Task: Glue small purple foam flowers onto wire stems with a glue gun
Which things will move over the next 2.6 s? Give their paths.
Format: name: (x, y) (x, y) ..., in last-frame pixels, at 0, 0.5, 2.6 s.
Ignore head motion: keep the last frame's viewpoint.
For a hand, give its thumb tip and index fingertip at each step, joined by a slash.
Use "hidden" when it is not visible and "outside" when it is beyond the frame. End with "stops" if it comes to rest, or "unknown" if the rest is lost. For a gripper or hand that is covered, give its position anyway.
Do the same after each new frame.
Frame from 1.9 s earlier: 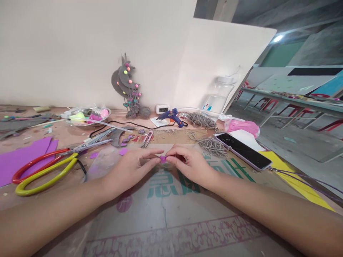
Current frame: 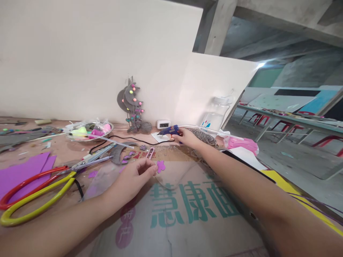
blue hot glue gun: (171, 131) (179, 121) (188, 172)
right hand: (173, 137)/(175, 132) (176, 129)/(176, 132) (179, 178)/(182, 178)

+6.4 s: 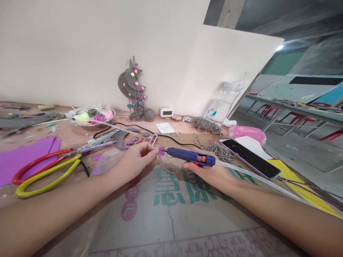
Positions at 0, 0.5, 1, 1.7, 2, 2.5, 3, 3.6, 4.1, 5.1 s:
small purple foam flower: (161, 151) (160, 151) (159, 148) (161, 149) (162, 150) (161, 148) (156, 142) (153, 140) (153, 140) (162, 149)
blue hot glue gun: hidden (192, 155) (192, 155) (191, 109) (178, 118) stops
left hand: (159, 151)/(154, 159) (158, 149)/(154, 157) (157, 148)/(153, 155) (160, 148)/(155, 156) (160, 149)/(155, 155) (159, 147)/(155, 155) (156, 144)/(154, 148) (154, 140)/(152, 146) (153, 142)/(152, 146) (159, 151)/(157, 158)

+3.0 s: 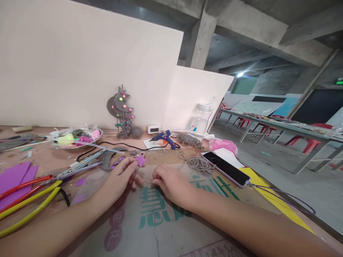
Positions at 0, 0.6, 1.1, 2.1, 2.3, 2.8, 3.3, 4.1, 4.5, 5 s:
small purple foam flower: (141, 161) (138, 159) (138, 159) (147, 168) (148, 168) (148, 170) (148, 169) (150, 175) (152, 180) (149, 172)
left hand: (141, 163)/(140, 166) (139, 160)/(138, 165) (139, 160)/(138, 165) (144, 169)/(143, 177) (145, 169)/(143, 177) (146, 170)/(144, 180) (146, 171)/(145, 178) (147, 178)/(147, 182) (148, 181)/(147, 186) (148, 173)/(144, 180)
right hand: (154, 180)/(156, 181) (160, 174)/(153, 171) (159, 170)/(157, 174) (152, 169)/(154, 176) (151, 171)/(150, 171) (151, 170)/(152, 176) (151, 171)/(151, 175) (158, 170)/(151, 169) (155, 173)/(145, 169) (153, 171)/(152, 175)

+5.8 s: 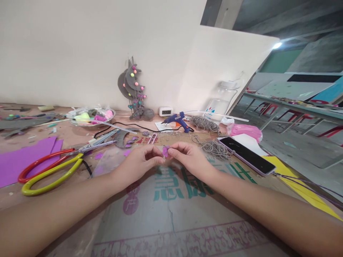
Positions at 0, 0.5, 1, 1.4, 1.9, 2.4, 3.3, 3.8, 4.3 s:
small purple foam flower: (165, 152) (162, 160) (168, 152) stops
left hand: (163, 159)/(161, 160) (157, 154)/(162, 157) (158, 146)/(159, 160) (166, 157)/(162, 162) (165, 157)/(160, 165) (160, 149)/(154, 163) (162, 152)/(162, 164) (162, 152)/(162, 157) (162, 155)/(161, 164)

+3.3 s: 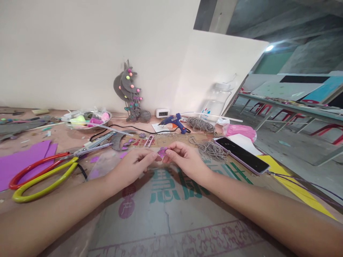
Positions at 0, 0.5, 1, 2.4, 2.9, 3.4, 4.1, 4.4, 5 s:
small purple foam flower: (162, 153) (161, 154) (161, 155) (161, 159) (162, 161) (162, 157) (162, 157) (162, 159) (161, 161)
left hand: (157, 154)/(158, 166) (158, 154)/(158, 159) (158, 157)/(157, 166) (158, 159)/(161, 165) (158, 160)/(158, 166) (161, 161)/(157, 172) (159, 153)/(160, 159) (159, 155)/(160, 163) (160, 156)/(159, 165)
right hand: (165, 151)/(166, 154) (165, 153)/(166, 157) (166, 151)/(165, 157) (162, 156)/(163, 158) (161, 157)/(161, 160) (162, 153)/(163, 156) (164, 152)/(164, 156) (163, 154)/(163, 158) (162, 156)/(164, 163)

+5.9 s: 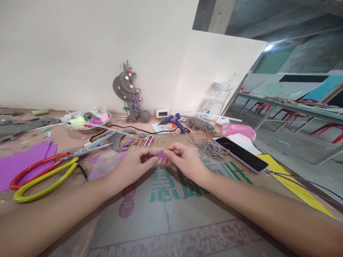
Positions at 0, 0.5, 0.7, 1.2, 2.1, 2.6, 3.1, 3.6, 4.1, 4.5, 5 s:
small pink thread snips: (149, 141) (149, 141) (149, 141) (149, 141) (149, 141) (147, 142) (173, 146) (173, 151) stops
right hand: (163, 151)/(165, 156) (163, 154)/(164, 157) (164, 153)/(164, 157) (168, 148)/(169, 153) (164, 136)/(155, 131) (153, 143)/(149, 143) (180, 148)/(169, 138) (180, 153)/(171, 148) stops

